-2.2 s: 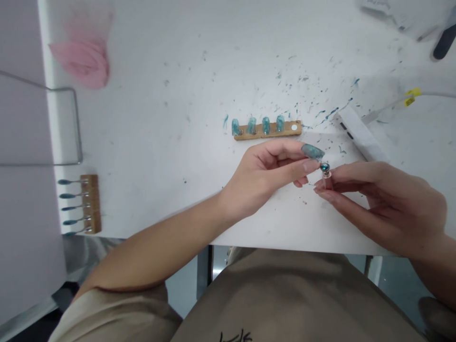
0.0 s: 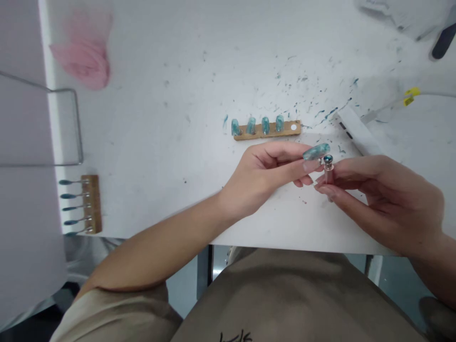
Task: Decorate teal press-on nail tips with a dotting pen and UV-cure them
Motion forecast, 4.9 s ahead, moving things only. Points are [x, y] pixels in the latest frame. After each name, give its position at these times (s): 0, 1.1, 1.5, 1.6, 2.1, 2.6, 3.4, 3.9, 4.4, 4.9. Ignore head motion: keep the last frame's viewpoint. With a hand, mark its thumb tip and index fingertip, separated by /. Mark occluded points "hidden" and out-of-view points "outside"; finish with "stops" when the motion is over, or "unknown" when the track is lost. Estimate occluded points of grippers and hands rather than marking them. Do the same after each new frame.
left hand: [333, 171]/[324, 171] [339, 169]/[325, 171] [335, 173]/[324, 165] [334, 175]/[324, 165] [334, 173]/[321, 163] [334, 175]/[319, 162] [333, 172]/[315, 161] [332, 177]/[319, 157] [334, 178]/[322, 167] [336, 171]/[324, 167]

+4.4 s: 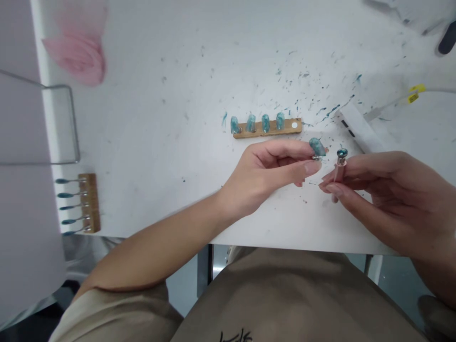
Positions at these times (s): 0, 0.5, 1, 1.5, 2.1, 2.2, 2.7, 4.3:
teal press-on nail tip on metal stand: [317, 148] [319, 150] [319, 151] [318, 152] [320, 153] [321, 153] [319, 154] [321, 161]
left hand: [337, 177]/[324, 166] [340, 171]/[326, 166] [339, 174]/[323, 165] [336, 176]/[320, 161] [336, 179]/[319, 161] [336, 178]/[318, 161] [334, 178]/[318, 159] [340, 187]/[327, 168]
right hand: [332, 190]/[332, 174] [328, 191]/[324, 181] [328, 193]/[326, 181] [327, 193]/[325, 182] [331, 193]/[331, 178] [331, 192]/[331, 178] [336, 194]/[335, 177] unknown

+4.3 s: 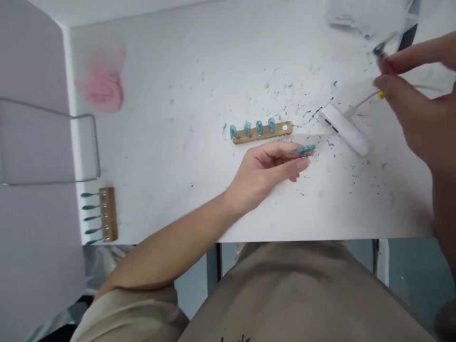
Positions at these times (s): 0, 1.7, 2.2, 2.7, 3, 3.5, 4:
teal press-on nail tip on metal stand: [304, 150] [330, 169] [344, 130] [357, 97] [350, 95] [315, 139] [316, 148]
white handheld UV lamp: [346, 130] hidden hidden [438, 105] [444, 90] [438, 73] outside
left hand: [322, 169]/[311, 156] [336, 178]/[333, 175] [366, 146]/[343, 143] [381, 103]/[364, 109] [372, 106]/[353, 108] [322, 153]/[317, 151] [322, 161]/[317, 154]

